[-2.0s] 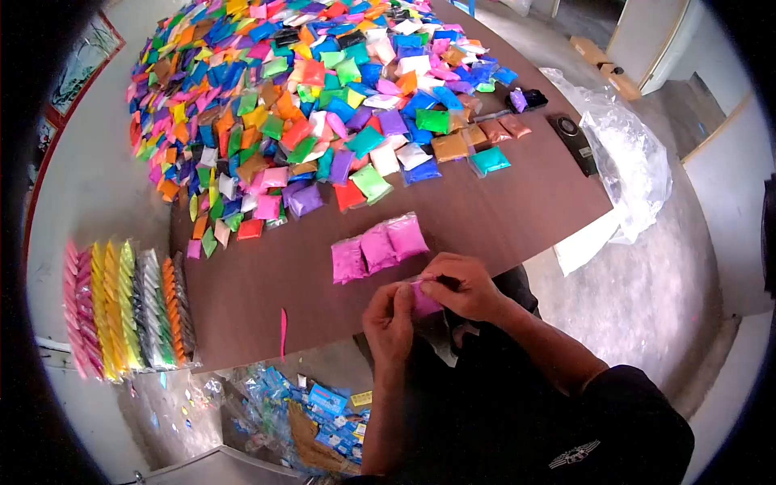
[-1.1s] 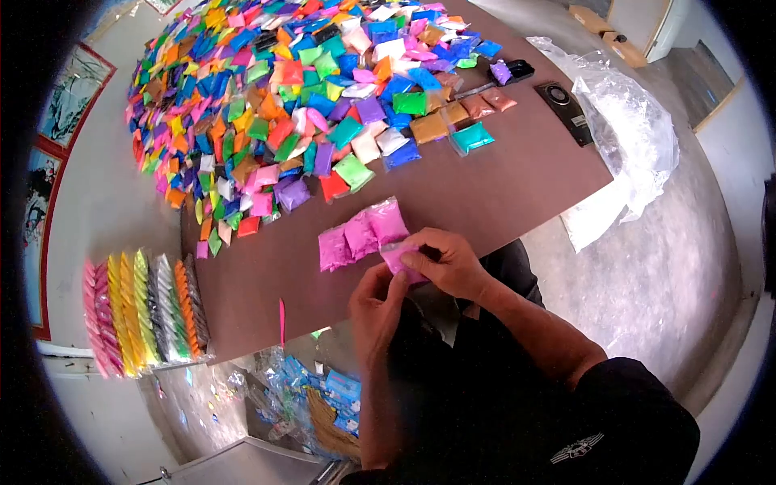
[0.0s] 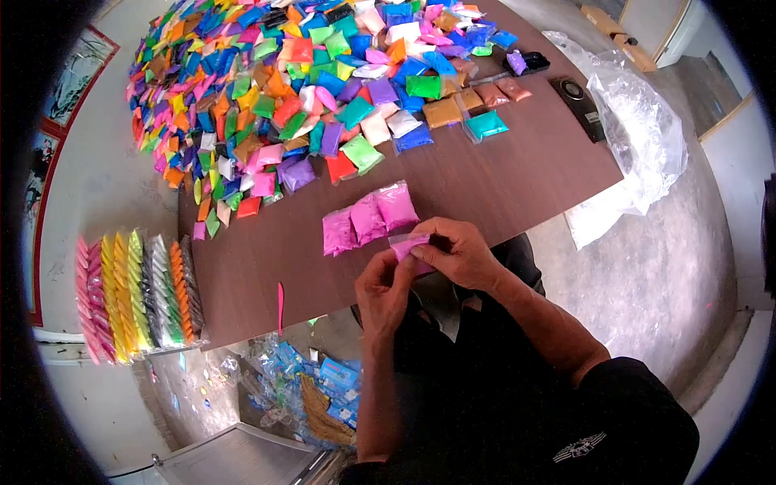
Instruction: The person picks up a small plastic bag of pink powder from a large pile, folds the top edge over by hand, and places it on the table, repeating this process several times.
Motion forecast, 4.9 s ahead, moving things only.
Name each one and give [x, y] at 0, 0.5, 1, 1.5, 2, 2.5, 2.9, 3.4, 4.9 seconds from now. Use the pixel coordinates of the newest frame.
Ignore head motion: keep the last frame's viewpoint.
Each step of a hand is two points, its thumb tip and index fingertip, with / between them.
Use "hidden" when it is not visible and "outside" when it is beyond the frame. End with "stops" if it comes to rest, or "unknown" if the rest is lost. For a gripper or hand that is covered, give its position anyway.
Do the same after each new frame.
small pink powder bag: [411, 252] [412, 260] [418, 269] [410, 257] [407, 250] [406, 242] [403, 244] [405, 241] [411, 267]

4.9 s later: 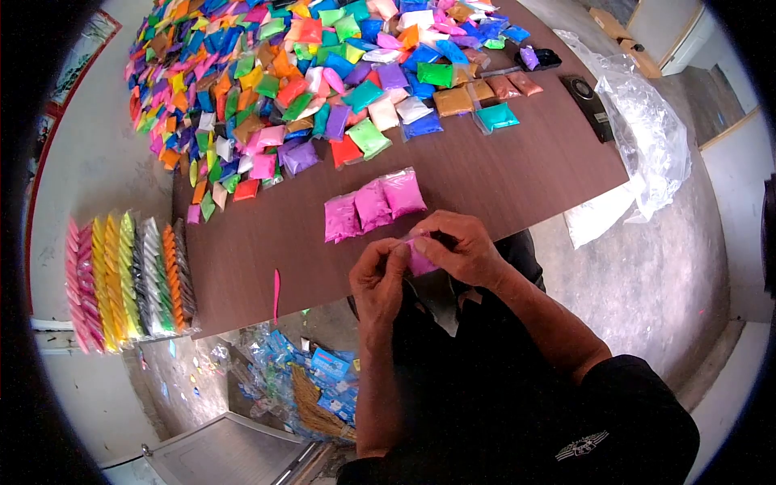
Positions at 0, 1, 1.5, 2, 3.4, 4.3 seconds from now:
small pink powder bag: [418, 257] [411, 241] [412, 231] [417, 232] [417, 255] [412, 245]
right hand: [421, 246]/[419, 237] [418, 241]/[419, 229] [420, 236]/[417, 228] [425, 233]/[420, 220] [425, 237]/[422, 234] [420, 241]/[416, 228]

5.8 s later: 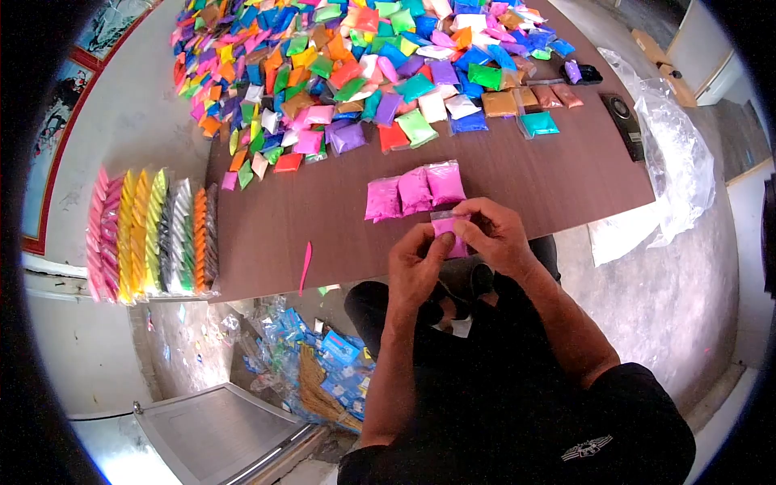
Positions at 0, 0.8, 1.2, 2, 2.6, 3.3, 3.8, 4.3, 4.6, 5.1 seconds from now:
small pink powder bag: [450, 233] [448, 222] [439, 217] [449, 225] [451, 237] [448, 233] [447, 227] [452, 223] [450, 231] [451, 241]

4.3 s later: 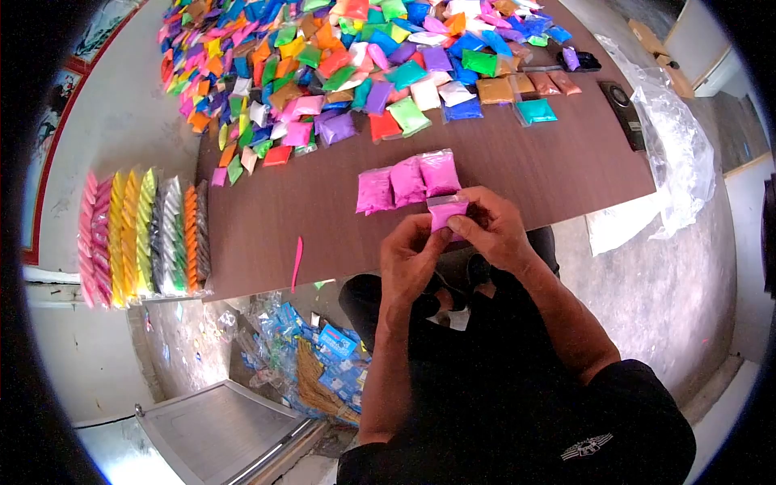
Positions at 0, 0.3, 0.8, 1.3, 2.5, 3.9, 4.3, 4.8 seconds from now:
small pink powder bag: [447, 215] [445, 224] [446, 233] [377, 260] [537, 180] [552, 179] stops
pink plastic knife: [297, 262] [297, 262] [297, 262] [294, 261] [286, 270] [525, 168] [541, 156] [528, 166]
left hand: [445, 229]/[442, 220] [438, 225]/[437, 214] [392, 240]/[385, 231] [291, 273]/[285, 272] [289, 277]/[288, 276] [524, 170]/[523, 165] [540, 154]/[539, 151] [528, 169]/[526, 168]
right hand: [454, 221]/[454, 202] [450, 225]/[450, 208] [454, 225]/[452, 218] [383, 247]/[379, 234] [545, 197]/[547, 179] [552, 199]/[560, 179] [558, 196]/[560, 179] [560, 195]/[565, 183]

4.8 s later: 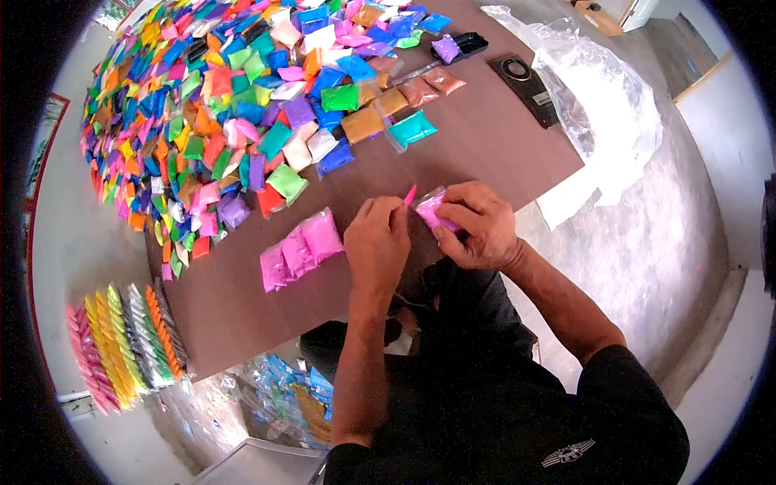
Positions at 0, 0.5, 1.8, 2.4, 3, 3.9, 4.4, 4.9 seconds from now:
pink plastic knife: [406, 201] [415, 219] [419, 240] [430, 239] [406, 243] [420, 201] [424, 184] [381, 225]
left hand: [403, 208]/[401, 207] [411, 224]/[408, 221] [412, 249]/[408, 247] [425, 254]/[423, 252] [406, 258]/[401, 256] [413, 202]/[409, 200] [418, 184]/[416, 181] [412, 219]/[408, 217]
right hand: [444, 225]/[444, 213] [445, 221]/[445, 209] [451, 213]/[444, 205] [448, 211]/[443, 205] [445, 211]/[443, 206] [452, 241]/[444, 227] stops

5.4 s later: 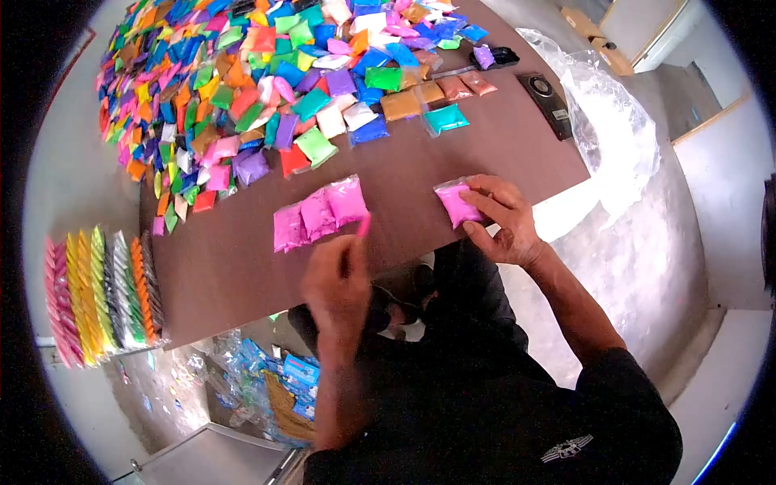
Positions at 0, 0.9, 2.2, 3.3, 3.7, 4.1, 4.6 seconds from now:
small pink powder bag: [460, 202] [341, 270] [309, 273] stops
pink plastic knife: [361, 233] [234, 258] [241, 257] [243, 270] stops
small pink powder bag: [159, 226] [159, 226] [159, 226] [155, 226] [170, 256] [236, 317] [379, 315]
left hand: [358, 243]/[351, 239] [227, 268]/[225, 267] [234, 269]/[229, 267] [155, 230]/[149, 224] [161, 263]/[164, 261] [222, 325]/[234, 322] [374, 320]/[368, 309]
right hand: [469, 224]/[469, 199] [344, 292]/[334, 264] [373, 234]/[368, 223] [372, 235]/[370, 230] [370, 237]/[366, 233] [371, 242]/[369, 237] [386, 328]/[382, 315]

